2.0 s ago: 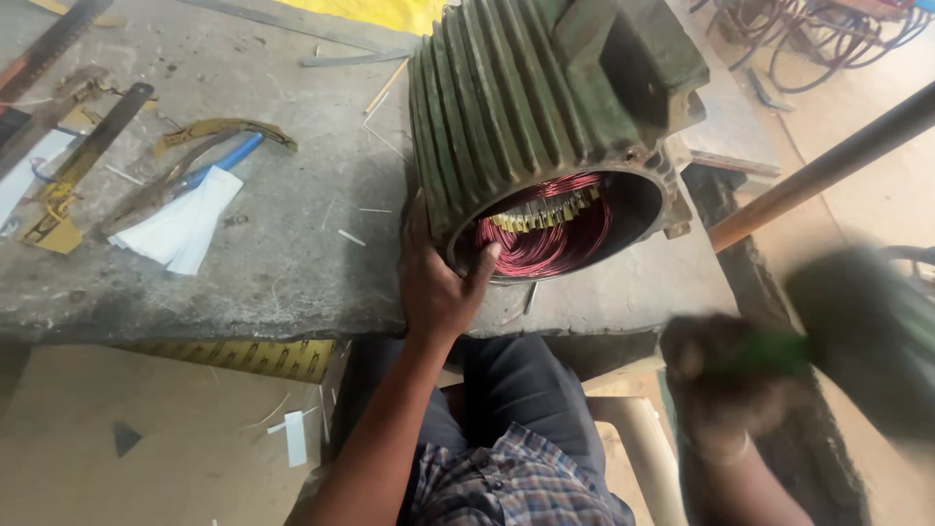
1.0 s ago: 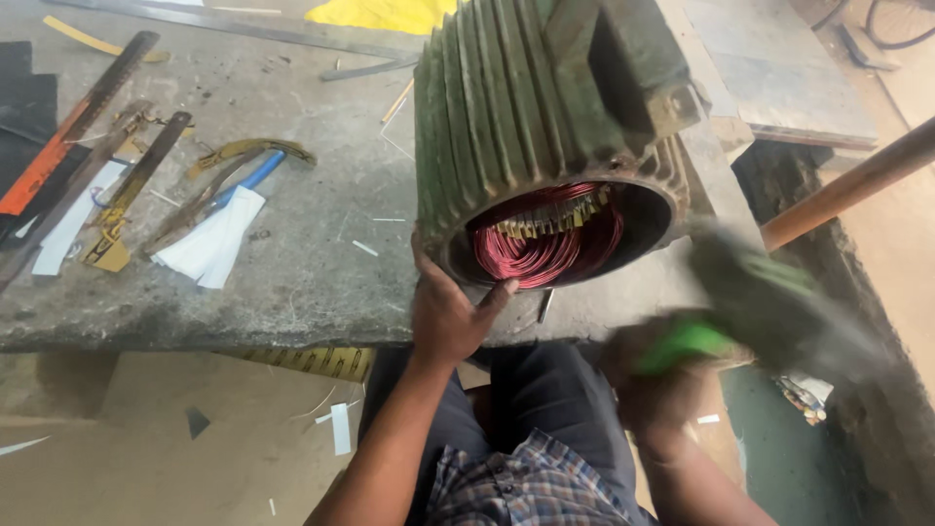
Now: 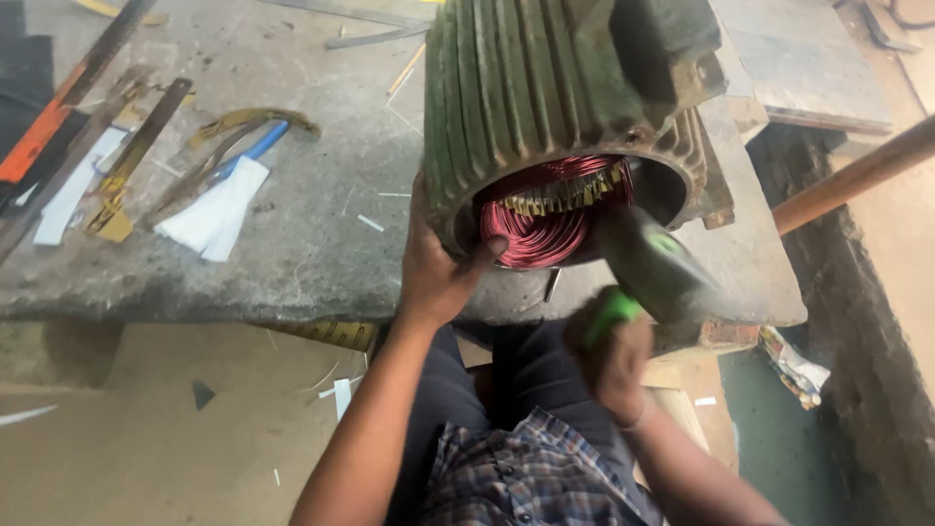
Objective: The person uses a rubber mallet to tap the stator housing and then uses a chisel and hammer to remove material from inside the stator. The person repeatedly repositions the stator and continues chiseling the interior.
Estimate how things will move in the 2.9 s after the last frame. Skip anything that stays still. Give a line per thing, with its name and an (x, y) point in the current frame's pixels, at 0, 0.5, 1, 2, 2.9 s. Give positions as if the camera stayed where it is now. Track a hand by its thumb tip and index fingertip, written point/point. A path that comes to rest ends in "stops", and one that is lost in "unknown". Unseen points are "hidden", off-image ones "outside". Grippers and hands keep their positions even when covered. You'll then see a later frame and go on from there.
finned motor stator with copper windings: (562, 129) (567, 129) (563, 123) (582, 116) (536, 107)
rubber mallet with green handle: (640, 285) (559, 304) (727, 385) (712, 216) (749, 214)
left hand: (502, 241)/(435, 168) (507, 230)/(427, 171) (505, 227)/(437, 164) (771, 65)/(748, 4) outside
right hand: (622, 324)/(603, 318) (585, 355)/(588, 313) (590, 331)/(591, 299) (708, 230)/(740, 212) (702, 187)/(702, 146)

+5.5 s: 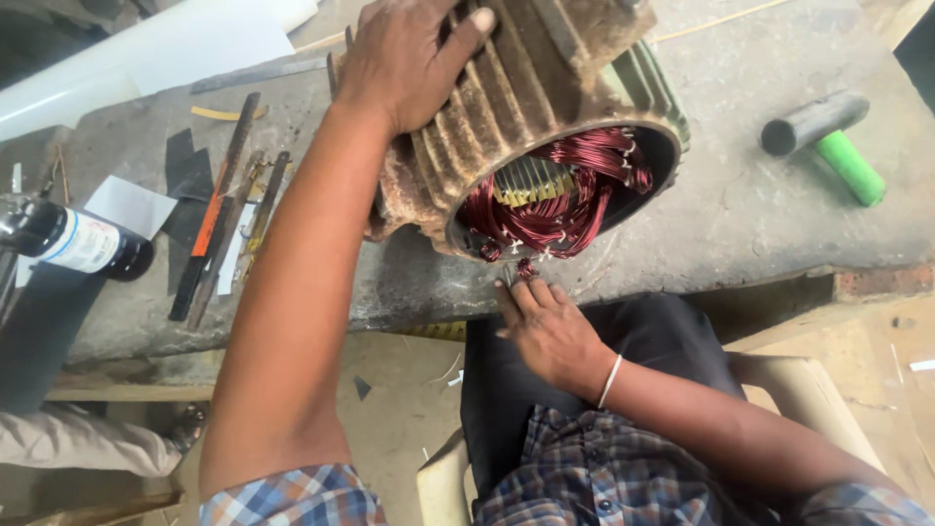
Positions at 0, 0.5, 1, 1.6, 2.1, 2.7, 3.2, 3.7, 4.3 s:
finned motor stator with copper windings: (519, 117) (517, 121) (501, 116) (504, 125) (504, 120) (515, 107) (535, 87) (532, 78) (527, 74)
rubber mallet with green handle: (828, 139) (828, 139) (828, 139) (828, 139) (828, 139) (836, 130) (609, 360) (576, 444) (622, 220)
left hand: (481, 28)/outside (461, 26)/outside (552, 261)/(536, 221) (551, 243)/(540, 232) (569, 171)/(551, 156) (579, 239)/(553, 207) (580, 230)/(568, 202) (589, 225)/(573, 195) (580, 231)/(577, 202)
right hand: (498, 333)/(500, 279) (508, 346)/(498, 302) (590, 264)/(563, 227) (588, 244)/(575, 213) (594, 196)/(676, 135) (820, 147)/(880, 112) (662, 351)/(661, 332) (638, 354)/(632, 347) (647, 217)/(683, 194)

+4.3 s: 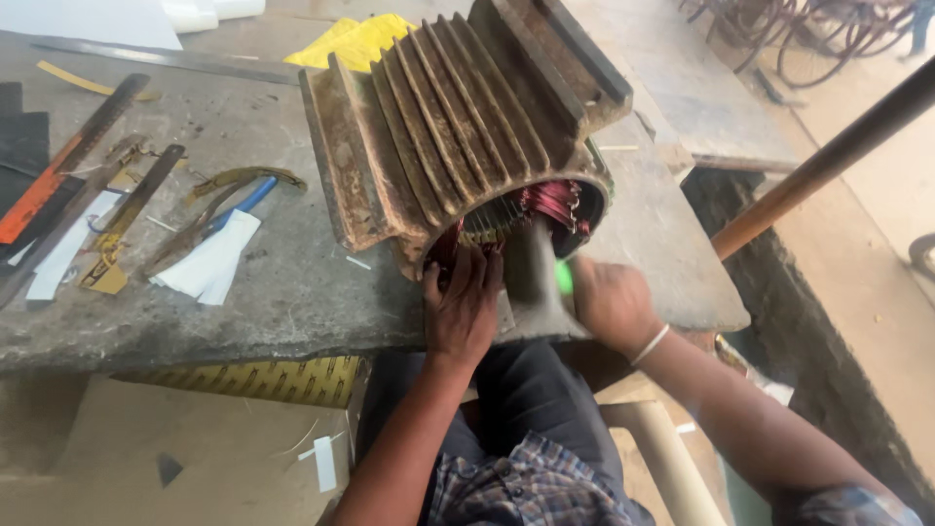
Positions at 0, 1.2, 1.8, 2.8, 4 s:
finned motor stator with copper windings: (467, 146) (451, 149) (448, 161) (447, 155) (463, 157)
rubber mallet with green handle: (546, 273) (529, 261) hidden (476, 269) (540, 283)
left hand: (493, 286)/(492, 260) (480, 296)/(486, 258) (522, 332)/(504, 283) (518, 334)/(513, 289) (463, 292)/(383, 264)
right hand: (552, 279)/(578, 265) (546, 301)/(559, 282) (759, 396)/(723, 365) (478, 319)/(485, 297) (500, 336)/(494, 306)

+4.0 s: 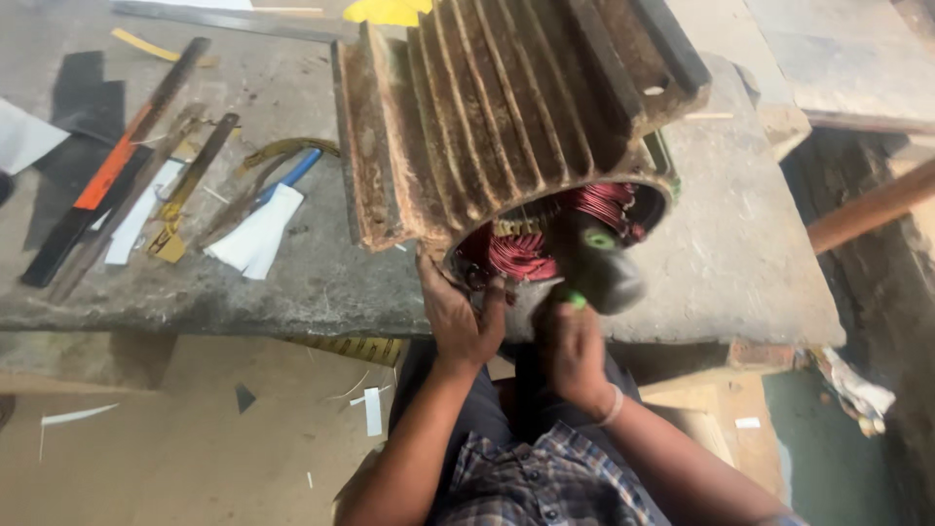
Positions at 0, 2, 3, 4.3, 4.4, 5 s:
finned motor stator with copper windings: (514, 134) (551, 139) (511, 153) (507, 159) (507, 158) (508, 170)
rubber mallet with green handle: (592, 278) (918, 479) (535, 398) (564, 438) (570, 434) (589, 345)
left hand: (504, 284)/(423, 247) (529, 272)/(468, 239) (497, 225)/(480, 135) (486, 231)/(487, 193) (488, 230)/(485, 196) (471, 235)/(476, 202)
right hand: (543, 327)/(539, 297) (723, 350)/(728, 364) (564, 394)/(566, 353) (603, 431)/(599, 390) (615, 416)/(617, 382) (622, 364)/(631, 330)

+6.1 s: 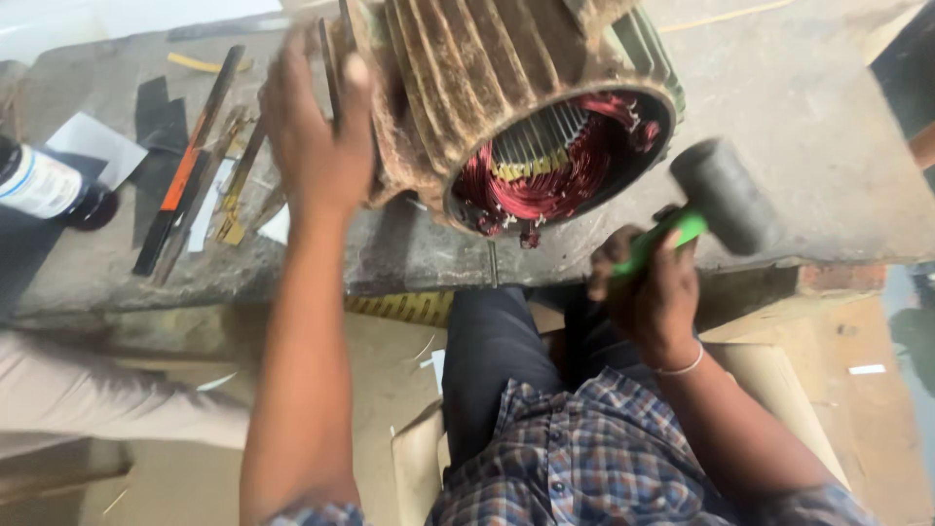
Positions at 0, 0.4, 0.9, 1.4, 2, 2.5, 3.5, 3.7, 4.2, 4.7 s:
finned motor stator with copper windings: (519, 102) (514, 94) (515, 101) (514, 102) (509, 97) (508, 95) (513, 90) (514, 89) (516, 91) (522, 84)
rubber mallet with green handle: (698, 216) (541, 205) (583, 194) (718, 272) (543, 207) (511, 209) (531, 182) (539, 198) (575, 230) (666, 217)
left hand: (379, 85)/(318, 32) (372, 94)/(338, 41) (372, 96)/(343, 45) (370, 99)/(342, 49) (370, 98)/(344, 47) (371, 102)/(346, 51) (383, 85)/(360, 47) (387, 86)/(365, 51) (388, 85)/(372, 47) (396, 87)/(380, 53)
right hand: (682, 251)/(656, 243) (597, 223)/(571, 231) (548, 242)/(541, 244) (611, 256)/(578, 241) (525, 247)/(531, 235) (558, 240)/(536, 252) (521, 228)/(506, 234) (543, 250)/(538, 245) (568, 274)/(578, 261) (635, 264)/(656, 251)

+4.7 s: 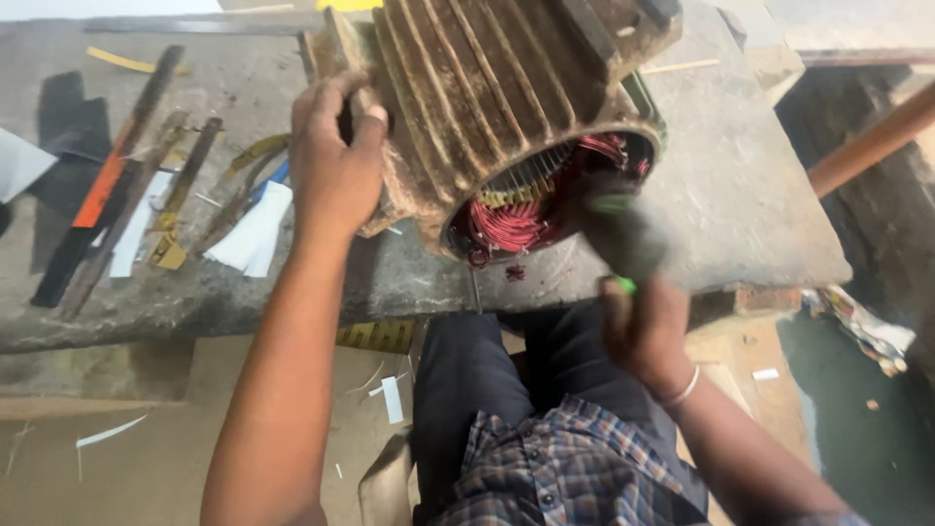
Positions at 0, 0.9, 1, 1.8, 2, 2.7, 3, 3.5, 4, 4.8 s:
finned motor stator with copper windings: (500, 117) (499, 114) (499, 114) (497, 104) (502, 116) (503, 111) (493, 123) (485, 122) (502, 111) (499, 93)
rubber mallet with green handle: (619, 245) (706, 174) (696, 153) (673, 173) stops
screwdriver with green handle: (475, 288) (475, 288) (475, 288) (354, 306) (321, 244) hidden hidden hidden hidden (400, 179)
left hand: (377, 111)/(361, 76) (457, 302)/(421, 289) (493, 308)/(449, 293) (422, 292)/(408, 289) (330, 289)/(321, 292) (364, 114)/(354, 78) (372, 117)/(361, 93) (362, 122)/(358, 89) (395, 120)/(363, 57) (587, 200)/(555, 153)
right hand: (597, 289)/(615, 277) (706, 203)/(728, 198) (695, 182)/(715, 178) (590, 55)/(591, 31) (617, 62)/(612, 37) (588, 71)/(589, 42) (624, 62)/(585, 41) (624, 56)/(586, 44) (617, 42)/(625, 23) outside

